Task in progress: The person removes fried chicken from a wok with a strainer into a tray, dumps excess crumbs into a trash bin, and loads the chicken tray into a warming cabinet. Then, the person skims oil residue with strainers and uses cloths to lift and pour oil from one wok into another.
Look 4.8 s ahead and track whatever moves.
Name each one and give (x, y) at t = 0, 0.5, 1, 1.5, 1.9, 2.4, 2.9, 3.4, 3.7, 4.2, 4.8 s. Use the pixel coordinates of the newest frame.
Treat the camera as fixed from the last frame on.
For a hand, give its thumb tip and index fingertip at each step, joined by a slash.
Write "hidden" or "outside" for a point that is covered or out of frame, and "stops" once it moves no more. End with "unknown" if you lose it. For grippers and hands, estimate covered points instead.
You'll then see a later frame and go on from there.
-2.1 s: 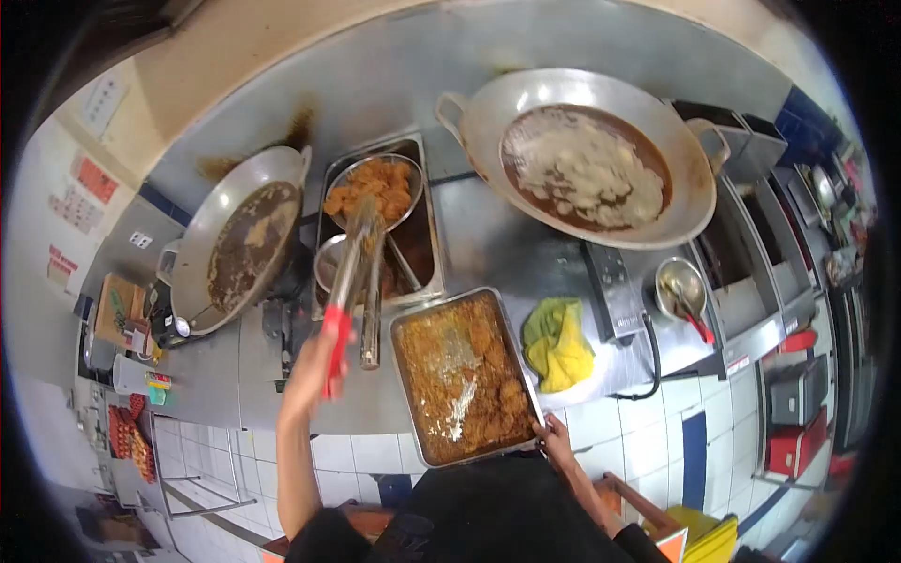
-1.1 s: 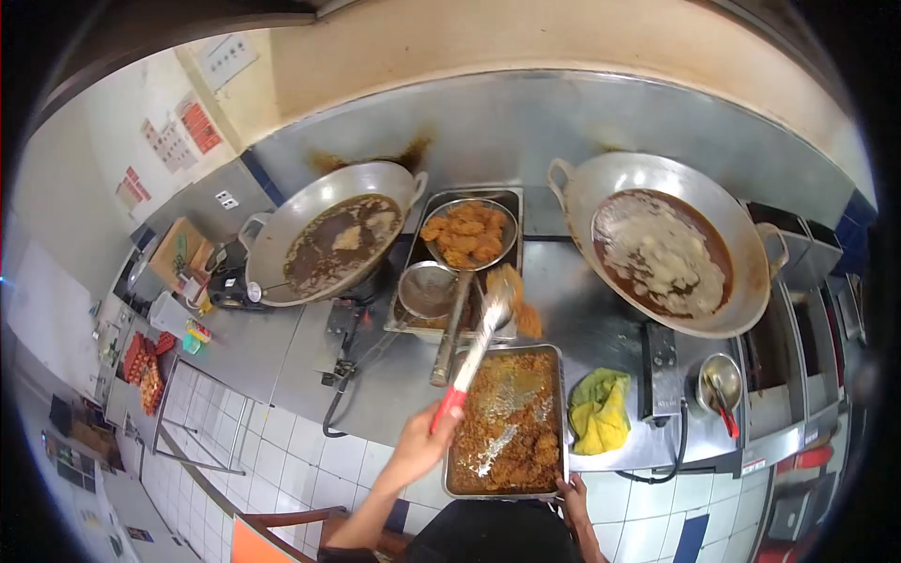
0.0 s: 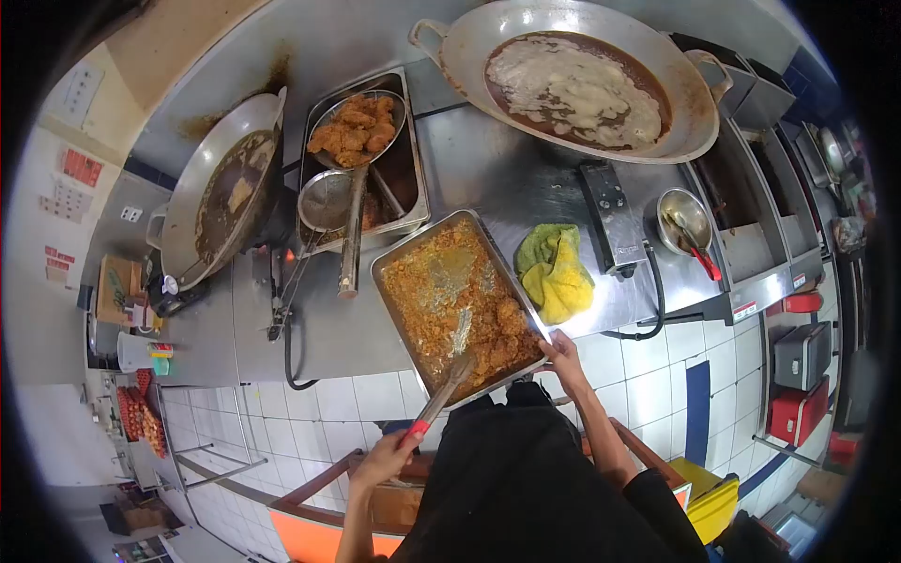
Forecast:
red-handled metal tongs: (439, 400) (446, 389) (374, 353) (300, 173) (286, 228) (472, 369) (465, 362) (470, 362) (460, 337) (328, 158) (271, 267)
left hand: (417, 435)/(417, 443) (425, 421)/(432, 430) (350, 414)/(360, 410) (295, 176)/(315, 190) (270, 264)/(298, 280) (455, 397)/(467, 411) (450, 400)/(459, 410) (456, 393)/(468, 408) (449, 378)/(462, 389) (321, 189)/(308, 203) (280, 329)/(286, 338)
right hand: (542, 341)/(547, 347) (541, 346)/(542, 345) (540, 349)/(540, 348) (537, 349)/(544, 350) (538, 344)/(541, 346) (534, 350)/(538, 355) (536, 349)/(538, 352) (534, 347)/(539, 353) (534, 350)/(539, 355) (529, 354)/(527, 351) (521, 371)/(520, 363)

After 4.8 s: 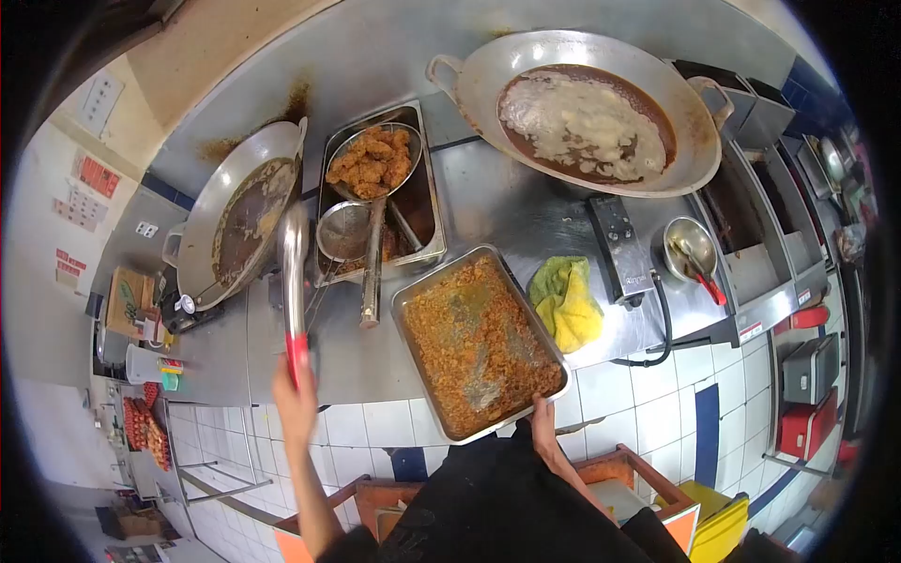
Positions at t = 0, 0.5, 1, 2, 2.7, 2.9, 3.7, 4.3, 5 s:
rectangular metal tray: (479, 343) (483, 365) (498, 382) (686, 498) (779, 492) (780, 503) (763, 560) (771, 540) (794, 460)
red-handled metal tongs: (296, 296) (403, 406) (424, 439) (659, 555) (781, 498) (785, 505) hidden hidden (813, 489)
left hand: (304, 355)/(308, 364) (390, 456)/(380, 433) (396, 467)/(398, 438) (631, 551)/(659, 536) (782, 480)/(786, 481) (794, 478)/(794, 484) unknown
right hand: (533, 399)/(532, 391) (541, 420)/(549, 408) (548, 457)/(548, 446) outside/(677, 549) (751, 548)/(748, 537) (754, 547)/(747, 543) outside (795, 513)/(785, 513) (825, 424)/(817, 423)

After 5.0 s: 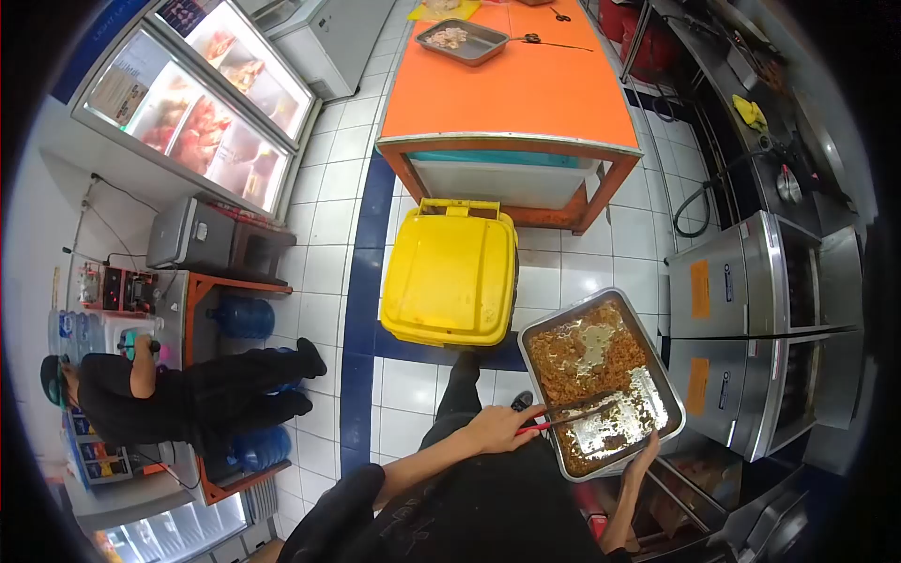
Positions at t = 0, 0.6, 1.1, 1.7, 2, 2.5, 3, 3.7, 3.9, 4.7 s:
rectangular metal tray: (598, 381) (506, 337) (470, 332) (479, 319) (459, 315) (452, 317) (441, 325) (442, 327) (446, 326) (459, 323)
red-handled metal tongs: (563, 415) (472, 351) (433, 320) hidden hidden hidden hidden hidden hidden hidden
left hand: (536, 433)/(545, 404) (449, 368)/(450, 350) (432, 332)/(423, 310) (473, 301)/(472, 283) (464, 313)/(460, 300) (460, 321)/(454, 309) (445, 330)/(443, 319) (456, 327)/(452, 318) (455, 330)/(454, 319) (457, 303)/(446, 291)
right hand: (655, 433)/(648, 423) (555, 358)/(564, 359) (486, 333)/(480, 337) (476, 338)/(468, 345) (458, 345)/(452, 345) (452, 347)/(447, 342) (448, 352)/(440, 346) (451, 353)/(442, 348) (453, 356)/(444, 349) (457, 356)/(450, 353)

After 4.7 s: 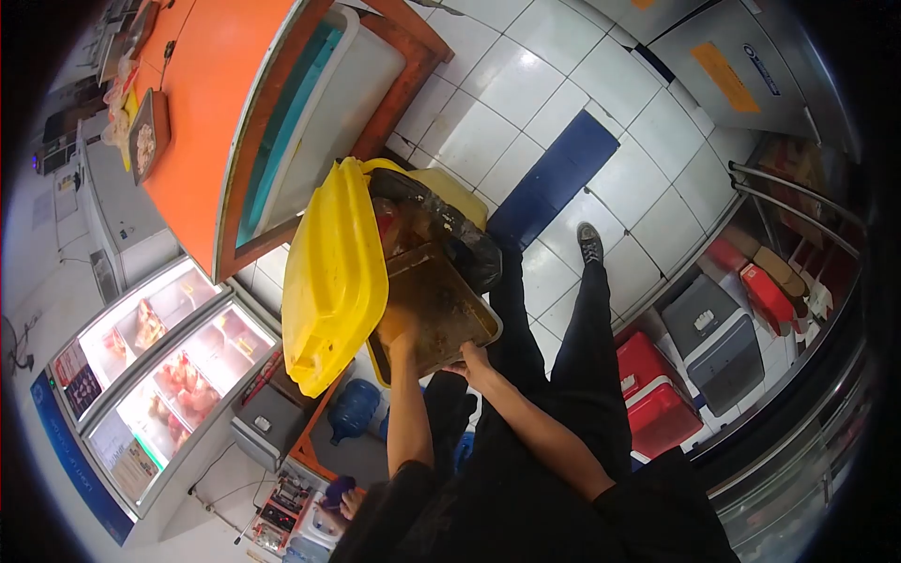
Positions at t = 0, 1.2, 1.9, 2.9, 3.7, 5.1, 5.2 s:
rectangular metal tray: (431, 311) (433, 313) (419, 322) (456, 334) (430, 338) (412, 338) (414, 335)
red-handled metal tongs: hidden (432, 291) (440, 281) (426, 352) hidden (434, 294) (433, 293)
left hand: (404, 305)/(388, 303) (435, 291)/(426, 291) (439, 286)/(438, 281) (419, 384)/(412, 362) (383, 354)/(378, 343) (440, 298)/(431, 299) (441, 295)/(430, 296)
right hand: (461, 343)/(456, 340) (460, 347)/(460, 336) (450, 355)/(450, 344) (501, 310)/(501, 299) (488, 342)/(488, 334) (450, 382)/(443, 370) (451, 388)/(442, 373)

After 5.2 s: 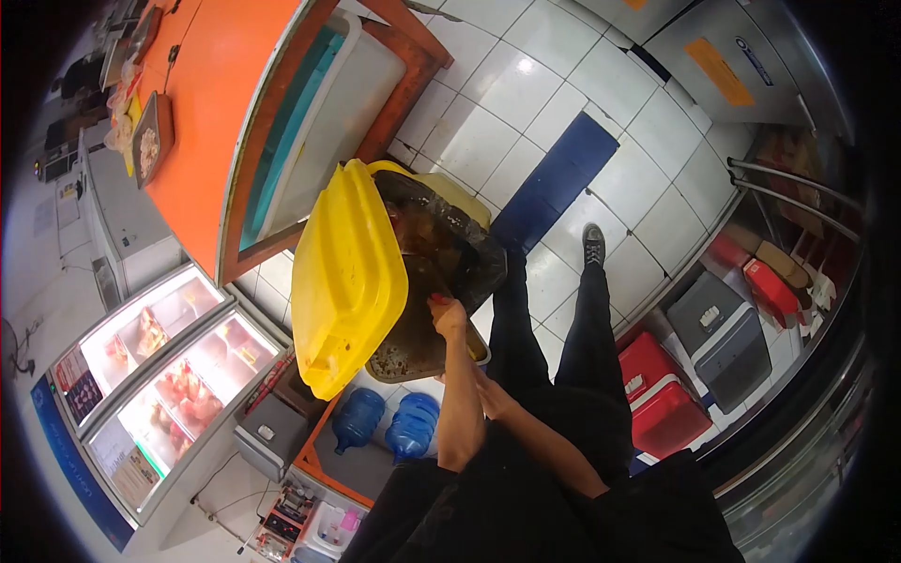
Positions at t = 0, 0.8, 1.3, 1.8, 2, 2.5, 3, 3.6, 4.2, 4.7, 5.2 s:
rectangular metal tray: (421, 327) (495, 392) (817, 219) hidden hidden hidden hidden hidden hidden hidden hidden
red-handled metal tongs: (438, 294) (476, 325) (762, 288) hidden hidden hidden hidden hidden hidden hidden hidden
left hand: (447, 296)/(436, 297) (495, 359)/(473, 341) (729, 354)/(719, 302) unknown
right hand: (459, 388)/(449, 373) (549, 341)/(538, 330) (798, 264)/(789, 236) unknown

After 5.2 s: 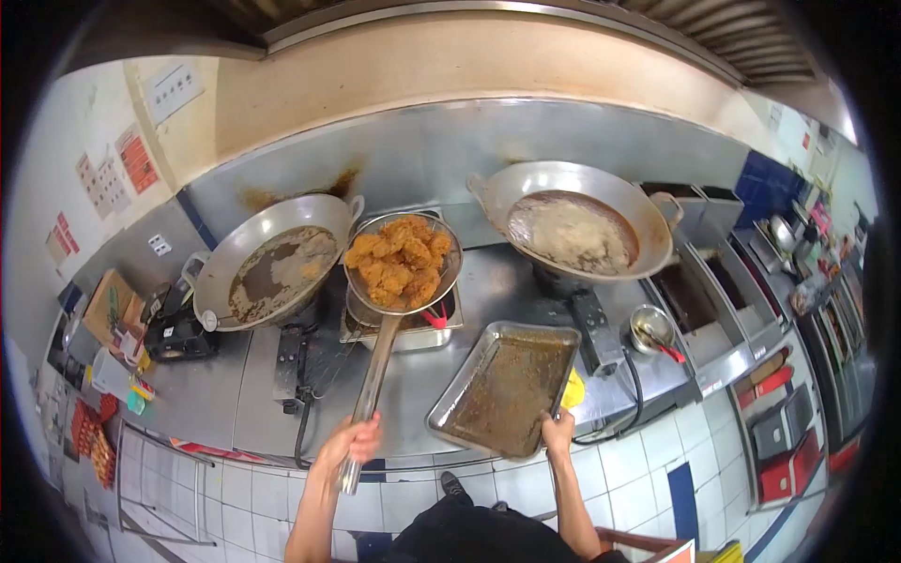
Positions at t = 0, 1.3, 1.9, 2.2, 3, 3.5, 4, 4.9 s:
rectangular metal tray: (507, 390) (520, 376) (505, 380) (492, 375) (470, 364) (473, 363) (523, 411) (803, 437)
large long-handled wire strainer: (400, 279) (491, 342) (491, 345) (497, 332) (398, 253) (394, 249) (413, 250) hidden
pile of fried chicken: (398, 262) (501, 360) (495, 385) (490, 388) (479, 379) (483, 381) (505, 424) (753, 461)
left hand: (377, 421)/(376, 420) (430, 498)/(422, 488) (412, 494)/(407, 484) (395, 478)/(391, 467) (398, 400)/(400, 397) (399, 387)/(407, 395) (437, 422)/(436, 434) (750, 419)/(739, 424)
right hand: (543, 412)/(546, 407) (500, 413)/(505, 408) (508, 424)/(516, 415) (506, 426)/(509, 428) (499, 430)/(507, 436) (517, 417)/(516, 426) (565, 458)/(563, 467) (761, 512)/(753, 516)

